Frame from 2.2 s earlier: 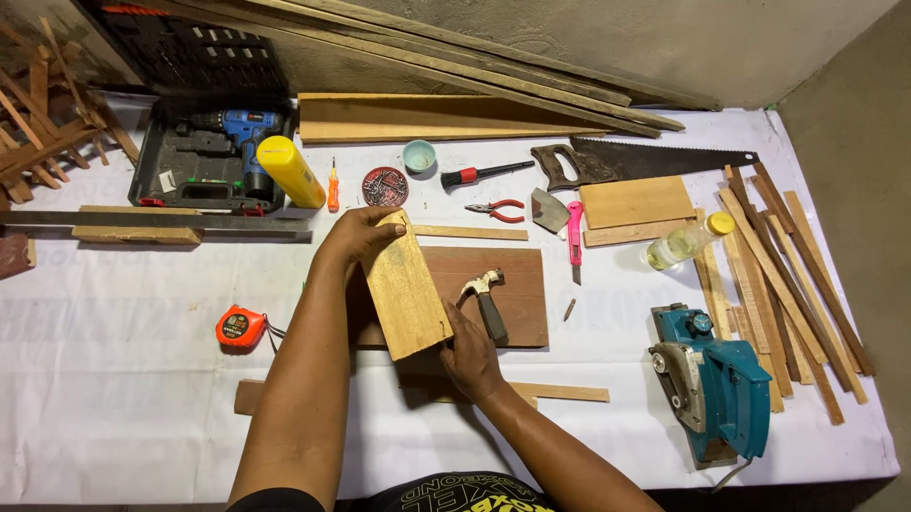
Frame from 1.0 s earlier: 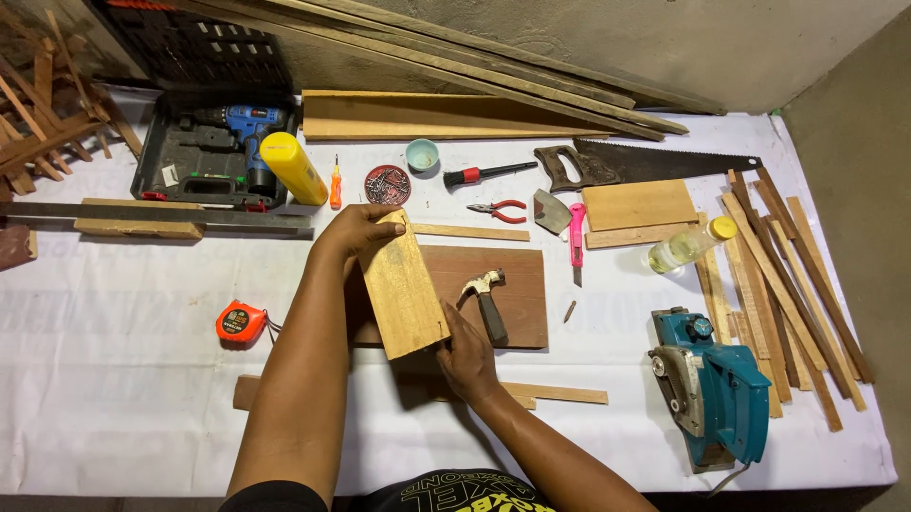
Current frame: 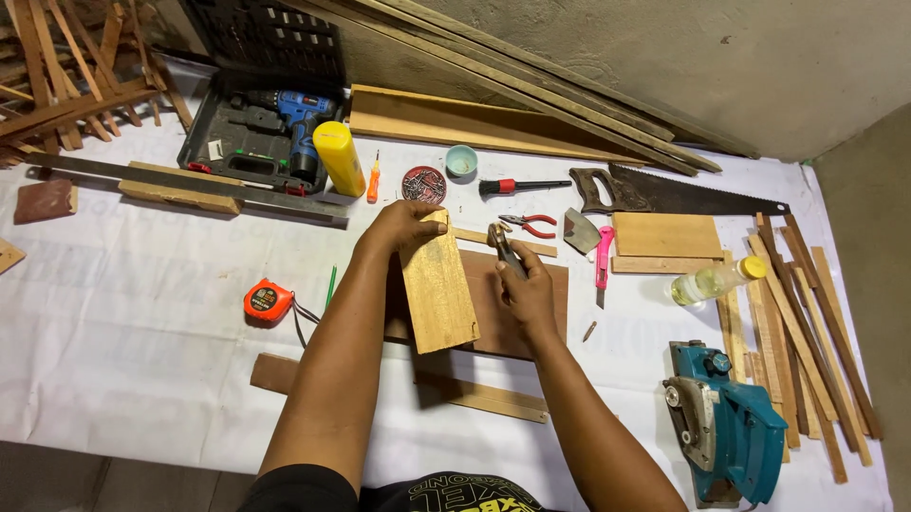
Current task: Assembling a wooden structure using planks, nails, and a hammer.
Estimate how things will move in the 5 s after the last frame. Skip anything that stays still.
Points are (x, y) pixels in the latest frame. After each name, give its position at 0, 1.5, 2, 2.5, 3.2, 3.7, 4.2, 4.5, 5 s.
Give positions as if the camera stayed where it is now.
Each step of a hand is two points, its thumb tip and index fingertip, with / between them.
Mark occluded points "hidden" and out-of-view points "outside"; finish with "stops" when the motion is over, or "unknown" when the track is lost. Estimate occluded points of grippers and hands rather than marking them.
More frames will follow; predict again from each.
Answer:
claw hammer: (507, 252) (466, 223) (479, 214) (472, 216) (478, 254) (479, 258) (482, 253) (483, 256) (485, 261)
left hand: (445, 231)/(439, 209) (446, 244)/(444, 212) (445, 242)/(443, 213) (444, 240)/(445, 212) (442, 241)/(424, 197) (475, 351)/(457, 279) (463, 338)/(453, 274) stops
right hand: (500, 266)/(512, 250) (466, 239)/(472, 213) (478, 234)/(485, 212) (479, 236)/(484, 207) (456, 281)/(478, 263) (457, 281)/(479, 266) (459, 273)/(482, 261) (457, 273)/(478, 263) (473, 276)/(481, 261)

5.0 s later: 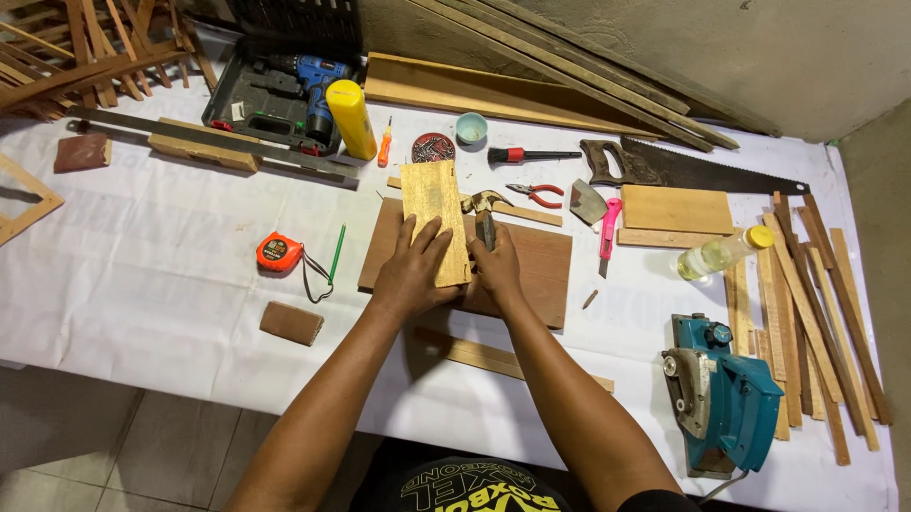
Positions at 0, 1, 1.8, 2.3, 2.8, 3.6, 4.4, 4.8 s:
claw hammer: (484, 222) (486, 233) (495, 245) (497, 268) (499, 261) (494, 266) (506, 286) (491, 271)
right hand: (472, 235)/(481, 223) (465, 251)/(483, 237) (489, 259)/(500, 235) (493, 291)/(498, 259) (496, 280)/(508, 248) (492, 291)/(500, 254) (502, 291)/(500, 298) (493, 296)/(502, 257)

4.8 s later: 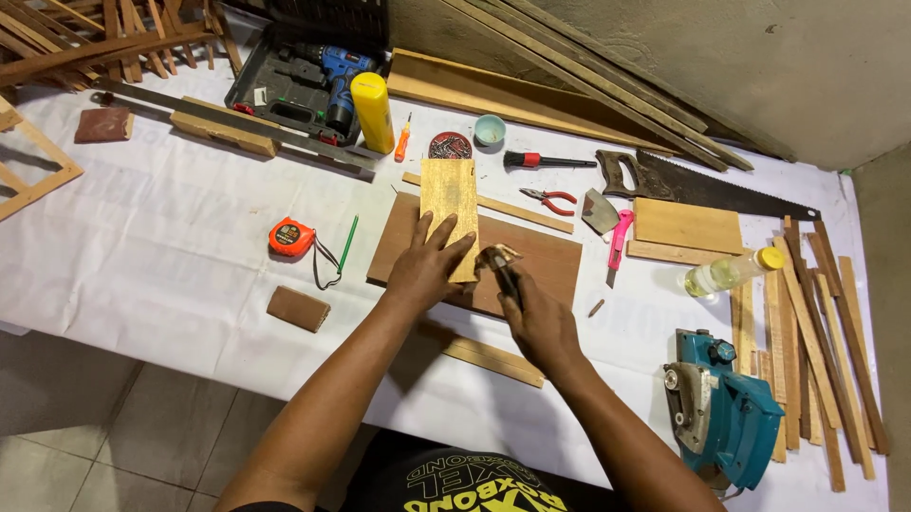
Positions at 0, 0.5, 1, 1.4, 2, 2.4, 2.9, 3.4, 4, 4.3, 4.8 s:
L-shaped wooden plank assembly: (448, 222) (448, 221) (448, 221) (438, 221) (438, 222) (433, 244) (440, 255) (439, 253) (433, 262) (435, 266) (436, 236)
claw hammer: (504, 274) (516, 268) (514, 265) (502, 257) (494, 227) (489, 245) (478, 203) (488, 192) (507, 267) (509, 272) (530, 274)
left hand: (469, 286)/(473, 234) (460, 290)/(472, 234) (458, 288)/(473, 234) (460, 241)/(410, 191) (447, 180)/(411, 119) (455, 202)/(452, 177) (459, 215)/(455, 186) (458, 213)/(455, 187) (456, 213)/(447, 193) (452, 215)/(445, 196) (403, 185)/(395, 205)
right hand: (504, 299)/(515, 261) (508, 292)/(520, 263) (505, 285)/(520, 255) (494, 268)/(500, 259) (462, 235)/(495, 222) (456, 254)/(489, 240) (473, 210)/(493, 182) (475, 206)/(491, 185) (505, 281)/(518, 257) (495, 295)/(507, 266) (494, 259)/(499, 244)

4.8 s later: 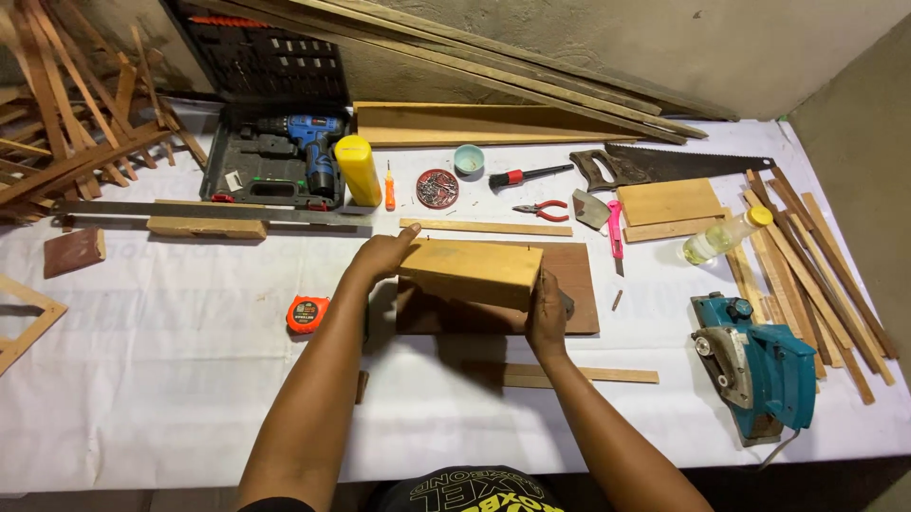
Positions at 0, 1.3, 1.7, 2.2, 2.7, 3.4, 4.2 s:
bunch of long wood strips: (800, 273) (800, 273) (800, 273) (800, 273) (800, 273) (800, 273) (745, 274)
left hand: (422, 228)/(411, 248) (425, 302)/(408, 272) (467, 311)/(463, 279) (567, 305)/(570, 282) (671, 314)/(673, 294) (824, 275)/(826, 249) (742, 266)/(707, 245)
right hand: (536, 279)/(531, 263) (509, 301)/(513, 278) (500, 309)/(510, 283) (574, 311)/(580, 284) (681, 321)/(686, 296) (817, 285)/(833, 259) (765, 288)/(771, 268)

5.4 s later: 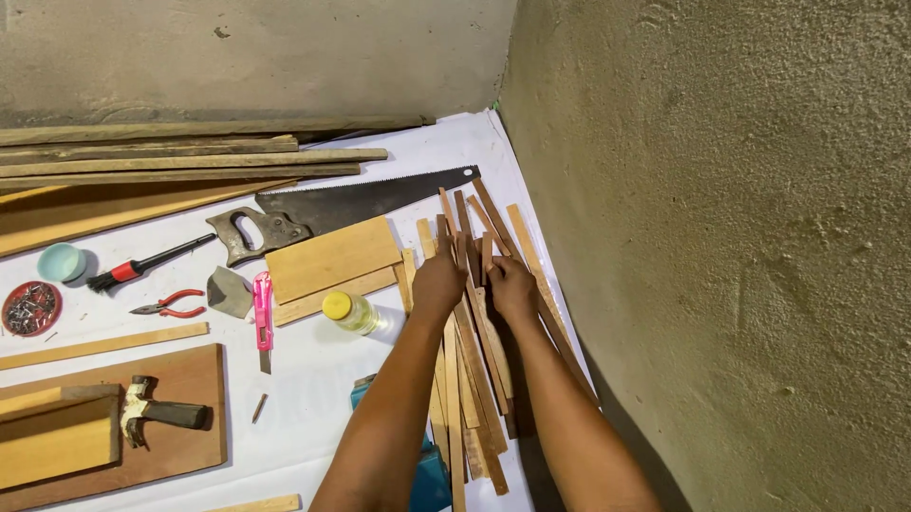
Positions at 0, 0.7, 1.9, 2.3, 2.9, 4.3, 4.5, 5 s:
short dark wood strip: (487, 256) (486, 279) (483, 286) (484, 300) (385, 363) (127, 458) (105, 480) (118, 482)
bunch of long wood strips: (465, 327) (466, 342) (458, 379) stops
left hand: (460, 268)/(438, 226) (463, 293)/(460, 289) (472, 295)/(471, 276) (470, 308)/(468, 289) (356, 361)/(365, 330) (79, 487)/(95, 460) outside/(58, 494) outside/(53, 501)
right hand: (491, 264)/(494, 259) (488, 288)/(486, 271) (488, 308)/(485, 296) (492, 317)/(481, 309) (362, 406)/(364, 383) (85, 506)/(92, 484) outside/(72, 499) (77, 511)/(81, 494)

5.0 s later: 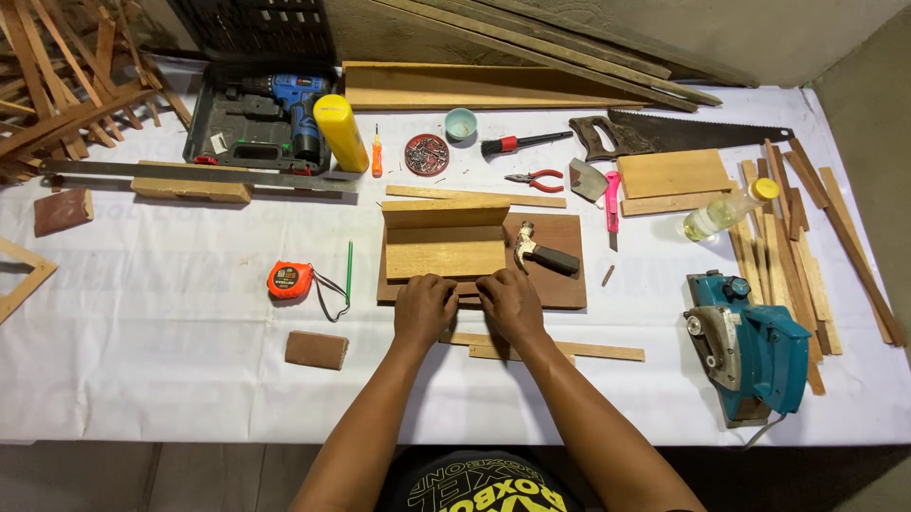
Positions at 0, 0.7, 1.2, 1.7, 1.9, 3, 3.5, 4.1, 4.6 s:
L-shaped wooden plank assembly: (446, 239) (446, 239) (440, 243) (410, 206) (433, 193) (424, 218) (426, 211) stops
short dark wood strip: (467, 294) (480, 286) (468, 294) (468, 294) (468, 294) (460, 295) (486, 227) (462, 228) (464, 227)
left hand: (456, 297)/(453, 285) (476, 291)/(467, 279) (428, 288)/(398, 256) (379, 268)/(379, 229) (395, 264)/(405, 229) (454, 292)/(442, 292) (422, 195)/(420, 188) (427, 200)/(426, 169) (434, 200)/(432, 183)
right hand: (481, 294)/(482, 284) (503, 296)/(502, 279) (478, 285)/(486, 256) (448, 242)/(455, 228) (443, 224)/(454, 195) (470, 289)/(470, 278) (474, 219)/(481, 215) (441, 184)/(450, 188) (449, 188)/(455, 191)

